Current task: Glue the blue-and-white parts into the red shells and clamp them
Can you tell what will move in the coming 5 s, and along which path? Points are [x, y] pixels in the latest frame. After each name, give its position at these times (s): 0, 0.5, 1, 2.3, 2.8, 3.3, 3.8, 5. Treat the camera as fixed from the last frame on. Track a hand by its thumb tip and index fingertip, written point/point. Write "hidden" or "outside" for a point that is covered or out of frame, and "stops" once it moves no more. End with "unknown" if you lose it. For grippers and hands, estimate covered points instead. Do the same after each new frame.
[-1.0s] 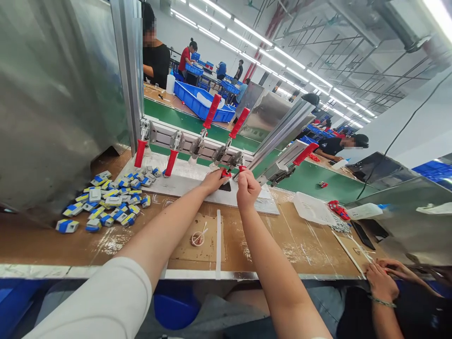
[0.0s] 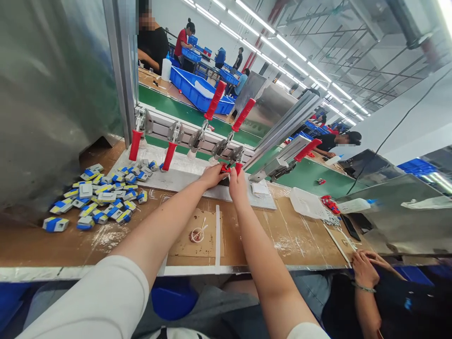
red plastic shell: hidden outside outside [201, 193] [202, 196] stops
thin glue swab: [200, 232] [200, 232] [200, 232] [201, 227] [207, 226] [216, 197] [213, 198] [201, 233]
left hand: [228, 173]/[228, 167] [227, 179]/[227, 171] outside [213, 201]/[210, 194] [211, 205]/[211, 195] [212, 208]/[212, 198] [211, 207]/[211, 198] [210, 204]/[210, 195]

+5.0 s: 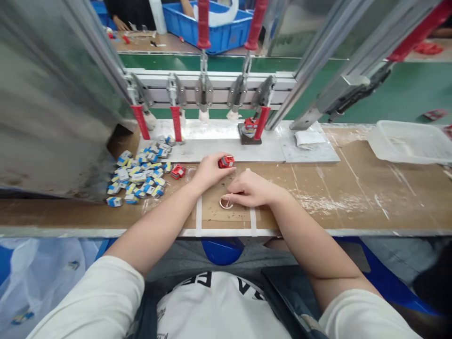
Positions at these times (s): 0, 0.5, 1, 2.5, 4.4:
red plastic shell: [226, 162] hidden hidden [228, 159] [240, 147]
blue-and-white part: hidden [151, 146] [178, 139] [245, 147] [243, 140]
right hand: [225, 199]/[244, 200] [154, 153]/[156, 152] [176, 142]/[172, 128] [247, 146]/[240, 145] [235, 156]/[238, 128]

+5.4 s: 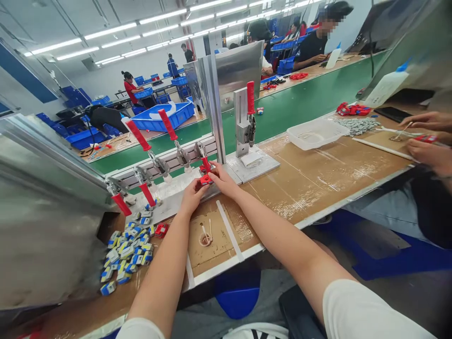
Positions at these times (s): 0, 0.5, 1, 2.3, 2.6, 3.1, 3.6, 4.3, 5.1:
red toggle clamp handle: [206, 164] [194, 117] [190, 117] [192, 119] [208, 142] [200, 162] [202, 163] [206, 164] [209, 168]
red shell with fitted insert: [203, 169] [203, 169] [203, 169] hidden hidden hidden hidden hidden [260, 174]
red plastic shell: [206, 180] [191, 178] [193, 181] [205, 168] [206, 167] [207, 169] [207, 169] [204, 169] [199, 168]
blue-and-white part: [197, 185] [197, 185] [194, 188] hidden [209, 172] hidden hidden hidden hidden
left hand: [210, 186]/[208, 183] [193, 182]/[193, 174] [191, 179]/[195, 175] [208, 166]/[204, 164] [209, 170]/[206, 165] [211, 171]/[208, 166] [211, 171]/[209, 166] [211, 175]/[206, 165] [207, 168]/[205, 162]
right hand: [210, 173]/[209, 163] [196, 113]/[193, 113] [200, 135]/[200, 128] [188, 86]/[182, 114] [193, 139]/[206, 149] [203, 174]/[213, 178] [205, 176]/[213, 181] [211, 186]/[204, 178] [251, 182]/[251, 177]

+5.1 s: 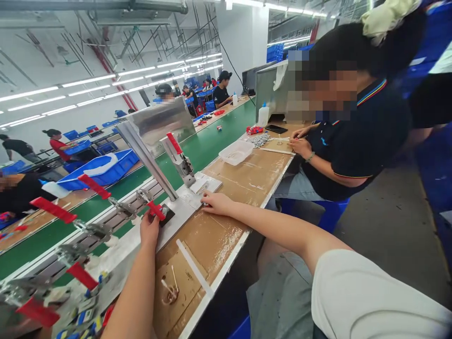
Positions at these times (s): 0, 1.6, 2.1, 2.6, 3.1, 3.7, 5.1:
red shell with fitted insert: [205, 202] [184, 174] stops
red plastic shell: hidden hidden outside [154, 266] [159, 266] stops
thin glue swab: [167, 287] [167, 287] [168, 296] [169, 291] [161, 253] [162, 256] [161, 258]
right hand: [204, 210]/[203, 204] [171, 256]/[178, 257] [162, 297]/[177, 285] [162, 289]/[176, 276] [159, 242]/[173, 243] [158, 246]/[173, 245] [157, 247]/[173, 245]

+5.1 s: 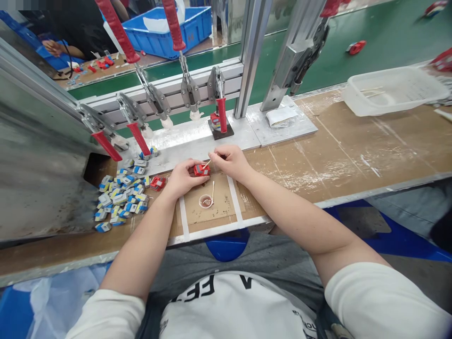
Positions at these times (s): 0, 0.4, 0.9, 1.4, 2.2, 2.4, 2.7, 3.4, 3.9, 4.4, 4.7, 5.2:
red toggle clamp handle: [222, 115] [222, 115] [222, 115] [222, 115] [222, 115] [222, 115] [222, 115] [222, 115] outside [209, 1] outside [209, 69]
red plastic shell: [201, 169] [197, 166] [191, 168] [186, 169] [187, 161] [185, 166] [187, 170] [179, 165] [183, 162] [201, 128] [215, 119] [213, 118]
blue-and-white part: hidden hidden [123, 166] [125, 163] [201, 146] [196, 157] [191, 170] [187, 163] [192, 166] hidden hidden hidden
thin glue swab: [206, 165] [207, 199] stops
right hand: [209, 152]/[224, 161] [203, 202]/[225, 193] [139, 178]/[142, 177] [130, 166]/[134, 158] [202, 154]/[201, 144] [199, 164]/[195, 155] [198, 171]/[191, 166] [224, 121]/[230, 123] outside outside outside [212, 52]/[220, 83]

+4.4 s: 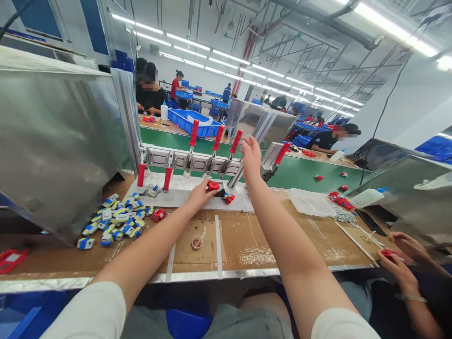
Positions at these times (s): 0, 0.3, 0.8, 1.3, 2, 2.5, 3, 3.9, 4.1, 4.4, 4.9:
red toggle clamp handle: [237, 142] [238, 144] [233, 165] [230, 175] [228, 181] [225, 185] stops
red plastic shell: [230, 199] [230, 199] [230, 199] [230, 199] [230, 199] [231, 199] [236, 207] [272, 230] stops
red plastic shell: [158, 215] [158, 215] [158, 215] [158, 215] [158, 215] [158, 215] [158, 215] [197, 207] [199, 212] [199, 212] [198, 216]
thin glue swab: [200, 239] [200, 239] [200, 239] [200, 239] [200, 239] hidden hidden [202, 239] [200, 239] [202, 238] [211, 214]
left hand: [217, 193]/[213, 185] [224, 187]/[222, 181] [222, 186]/[221, 182] [222, 187]/[221, 182] [222, 187]/[221, 184] [220, 189]/[220, 179] [221, 193]/[223, 181] [196, 217]/[202, 207] [200, 219]/[205, 210] [198, 220]/[205, 211] [200, 223]/[205, 215]
right hand: [242, 143]/[246, 137] [248, 120]/[236, 132] [238, 163]/[235, 171] [226, 186]/[222, 185] [221, 194]/[219, 180] [229, 200]/[233, 194] [231, 209]/[232, 200] [203, 231]/[217, 237] [198, 237]/[210, 242] [201, 239]/[212, 242] [215, 209]/[223, 221]

